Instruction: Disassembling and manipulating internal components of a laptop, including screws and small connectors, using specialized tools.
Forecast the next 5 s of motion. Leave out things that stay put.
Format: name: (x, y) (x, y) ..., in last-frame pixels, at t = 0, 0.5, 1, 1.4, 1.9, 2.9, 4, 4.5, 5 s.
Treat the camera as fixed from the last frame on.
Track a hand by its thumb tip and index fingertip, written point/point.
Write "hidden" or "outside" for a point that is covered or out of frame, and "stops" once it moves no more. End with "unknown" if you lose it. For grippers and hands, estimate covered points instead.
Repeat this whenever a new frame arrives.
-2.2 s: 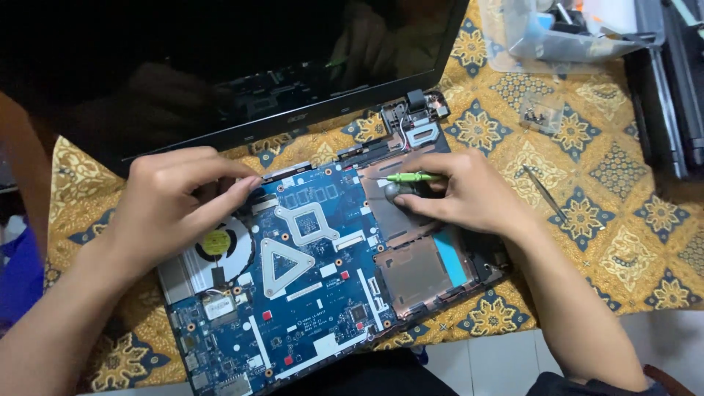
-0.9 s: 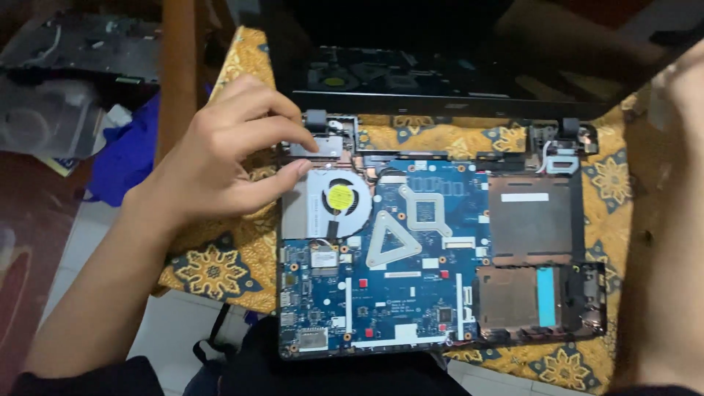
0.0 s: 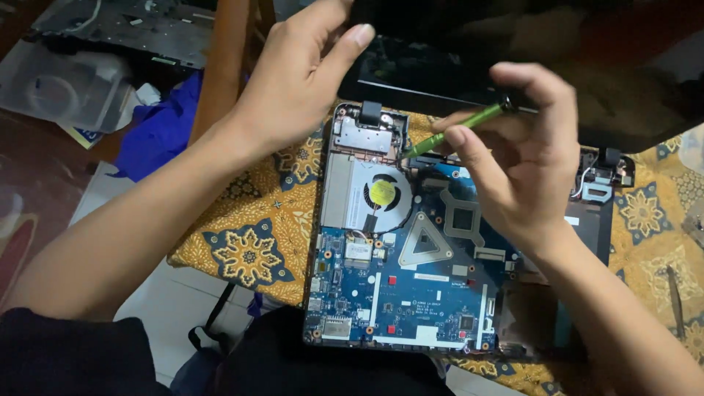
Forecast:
green precision screwdriver: (456, 129) (431, 120) (420, 124) (415, 126) (402, 126) (414, 126) (397, 132) (398, 133) (394, 137)
left hand: (364, 28)/(334, 55) (363, 31)/(381, 21) (347, 139)/(329, 51) (355, 174)/(362, 150) (353, 176)/(367, 150) (360, 176)/(377, 149) (361, 173)/(374, 144) (364, 174)/(378, 147) (362, 174)/(374, 139)
right hand: (453, 131)/(497, 79) (427, 117)/(475, 87) (416, 128)/(459, 98) (411, 130)/(449, 101) (389, 146)/(427, 107) (382, 146)/(438, 101) (374, 156)/(414, 107) (381, 155)/(413, 115) (380, 158)/(412, 117)

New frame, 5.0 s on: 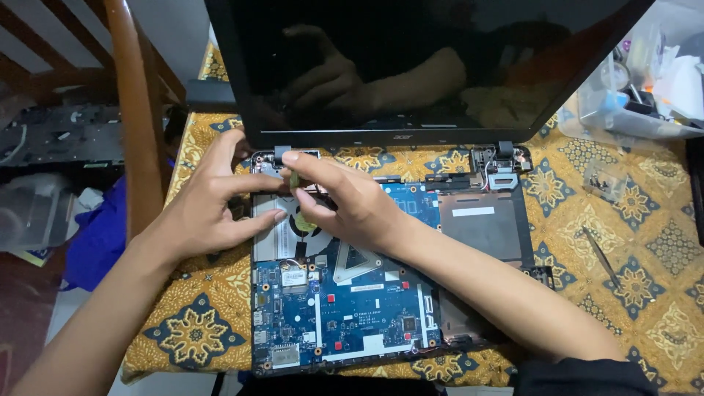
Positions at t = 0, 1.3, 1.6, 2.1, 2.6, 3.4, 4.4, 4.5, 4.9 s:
green precision screwdriver: (294, 179) (334, 133) (374, 131) (476, 150) (508, 165) outside (469, 159) (445, 155) (431, 154)
small clear plastic screw box: (605, 181) (605, 181) (605, 181) (605, 181) (605, 181) (605, 181) (422, 207) (399, 198) (389, 200)
tiny black screw: hidden hidden (320, 183) (411, 183) (429, 198) hidden hidden hidden hidden
left hand: (283, 214)/(289, 182) (293, 203)/(279, 170) (323, 186)/(321, 169) (408, 186)/(410, 188) (431, 214)/(432, 195) (415, 221)/(409, 212) (417, 213)/(422, 203) (404, 208)/(407, 202) (391, 198)/(395, 193)
right hand: (295, 197)/(294, 163) (322, 159)/(358, 91) (352, 157)/(402, 90) (448, 166)/(541, 111) (479, 177)/(574, 130) (646, 197)/(671, 183) (427, 234)/(433, 187) (403, 222)/(409, 179) (390, 221)/(396, 175)

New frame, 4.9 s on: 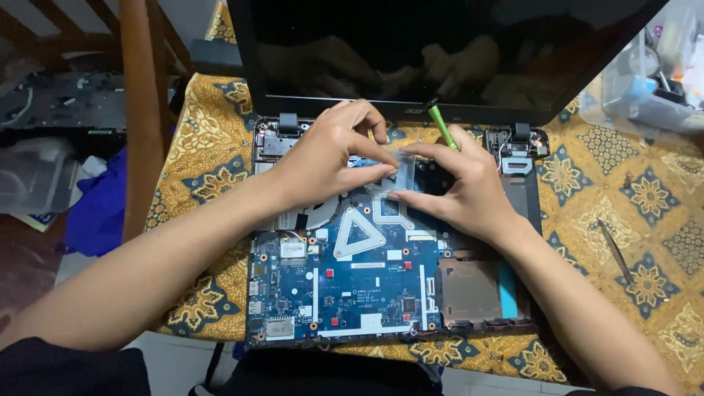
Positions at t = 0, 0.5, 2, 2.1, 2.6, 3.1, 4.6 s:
green precision screwdriver: (442, 126) (448, 127) (331, 209) (328, 210) (299, 227) hidden hidden
left hand: (396, 170)/(401, 166) (387, 163)/(389, 153) (281, 228)/(304, 166) (277, 225)/(307, 167) (276, 224)/(307, 167) (279, 225)/(312, 177) (286, 218)/(318, 173)
right hand: (394, 196)/(403, 148) (397, 196)/(409, 147) (314, 225)/(329, 194) (313, 225)/(323, 196) (313, 236)/(296, 217) (301, 240)/(286, 226) (311, 233)/(297, 222)

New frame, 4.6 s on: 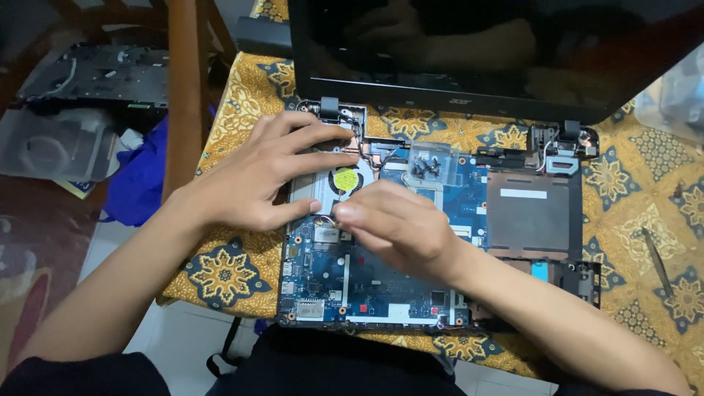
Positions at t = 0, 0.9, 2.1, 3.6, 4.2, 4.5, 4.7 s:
right hand: (347, 221)/(341, 210) (337, 239)/(334, 232) (344, 241)/(340, 225) (336, 246)/(333, 232) (341, 236)/(330, 234) (337, 240)/(335, 226) (342, 231)/(341, 219)

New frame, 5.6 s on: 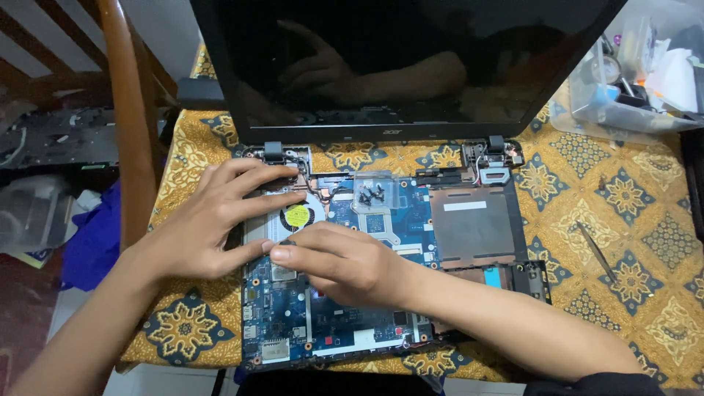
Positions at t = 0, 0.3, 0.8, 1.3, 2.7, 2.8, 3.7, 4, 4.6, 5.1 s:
green precision screwdriver: hidden (295, 244) (298, 245) (304, 232) (425, 180) (425, 179) (425, 185) (428, 189) (453, 137) (435, 159)
small clear plastic screw box: (375, 192) (375, 192) (375, 192) (375, 192) hidden hidden (378, 193) (376, 193) (381, 194) (389, 199)
tiny black screw: hidden hidden hidden (289, 260) (392, 189) (392, 189) hidden hidden hidden hidden
left hand: (274, 242)/(307, 196) (276, 245)/(305, 196) (275, 245)/(303, 199) (275, 245)/(301, 198) (383, 196)/(387, 186) (383, 195)/(387, 186) (381, 212)/(386, 176) (378, 216)/(382, 174) (379, 212)/(389, 170) (382, 215)/(403, 170)
right hand: (300, 259)/(281, 250) (304, 258)/(290, 230) (297, 263)/(292, 227) (311, 248)/(308, 205) (409, 196)/(460, 155) (409, 195)/(458, 154) (407, 201)/(454, 166) (406, 204)/(453, 170) (447, 171)/(417, 152) (398, 220)/(402, 179)

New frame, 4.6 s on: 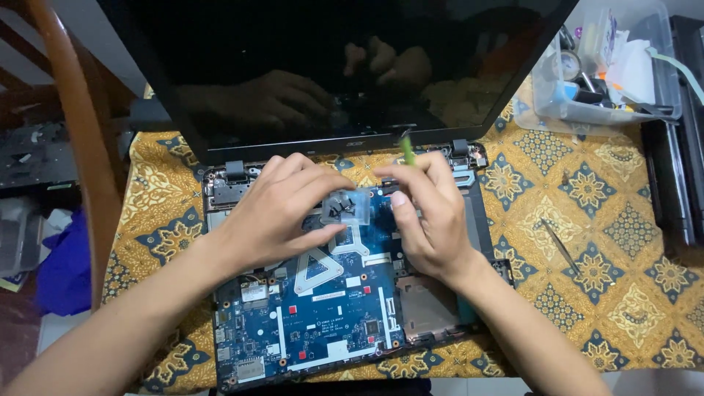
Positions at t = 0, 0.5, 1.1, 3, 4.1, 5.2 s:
green precision screwdriver: (408, 153) (395, 172) (481, 167) hidden (481, 202) (474, 206)
small clear plastic screw box: (345, 208) (353, 213) (426, 196) hidden hidden hidden
left hand: (343, 227)/(351, 185) (347, 230)/(362, 186) (295, 233)/(299, 181) (237, 270)/(233, 207) (249, 246)/(237, 217) (251, 232)/(262, 213)
right hand: (402, 189)/(375, 168) (363, 234)/(365, 193) (431, 223)/(441, 176) unknown

